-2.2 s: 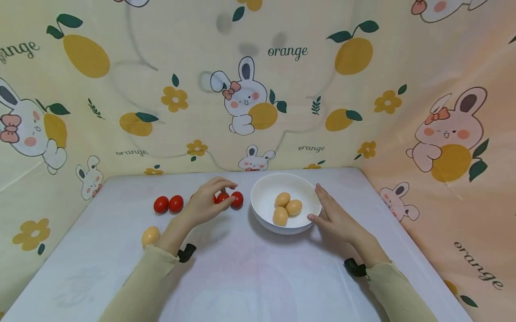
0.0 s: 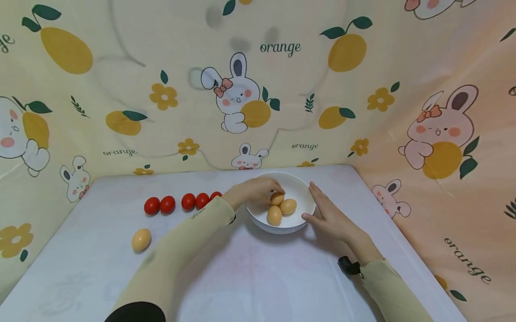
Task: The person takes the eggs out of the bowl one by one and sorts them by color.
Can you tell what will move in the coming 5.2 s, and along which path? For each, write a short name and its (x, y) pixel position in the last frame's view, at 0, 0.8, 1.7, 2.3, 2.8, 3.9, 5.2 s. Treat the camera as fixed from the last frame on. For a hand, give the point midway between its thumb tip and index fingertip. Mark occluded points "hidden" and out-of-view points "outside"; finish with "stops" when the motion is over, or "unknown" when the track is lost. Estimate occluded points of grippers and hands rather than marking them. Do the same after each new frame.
tan egg: (277, 199) (276, 195) (260, 188) (233, 195) (203, 208) (163, 234) (158, 237)
left hand: (282, 198) (282, 195) (265, 189) (239, 197) (210, 209) (169, 234) (166, 238)

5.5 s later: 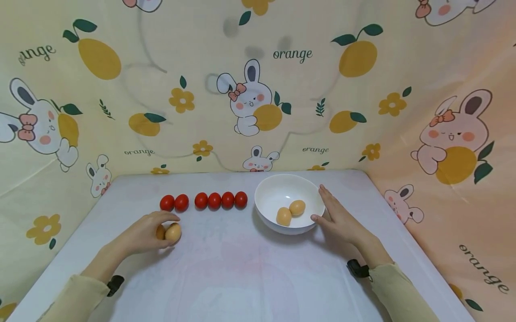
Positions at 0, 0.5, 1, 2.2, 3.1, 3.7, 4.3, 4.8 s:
tan egg: (298, 208) (298, 208) (298, 208) (298, 208) (298, 207) (297, 207) (296, 201) (287, 197)
left hand: (182, 232) (205, 216) (234, 204) (299, 201) (304, 208) (303, 207) (303, 203) (294, 199)

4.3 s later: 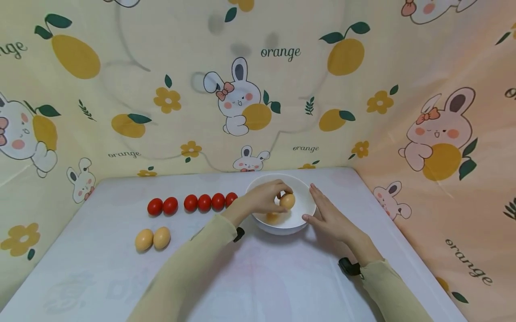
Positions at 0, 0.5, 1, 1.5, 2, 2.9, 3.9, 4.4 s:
tan egg: (287, 201) (278, 197) (260, 196) (239, 201) (219, 210) (185, 231) (178, 237) (178, 238)
left hand: (294, 202) (285, 199) (267, 198) (247, 203) (227, 212) (193, 230) (187, 238) (189, 235)

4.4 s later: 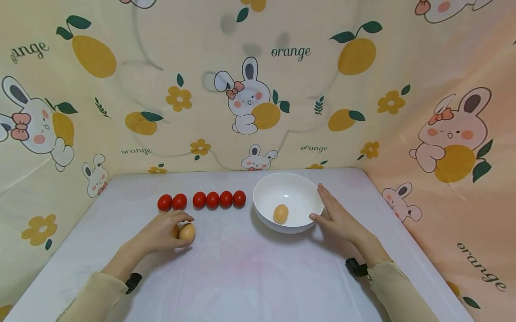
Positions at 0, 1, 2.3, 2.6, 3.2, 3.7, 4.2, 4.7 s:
tan egg: (281, 214) (281, 214) (281, 214) (281, 214) (282, 214) (285, 212) (287, 204) (278, 199)
left hand: (198, 232) (239, 206) (291, 204) (291, 209) (291, 214) (292, 211) (294, 204) (285, 199)

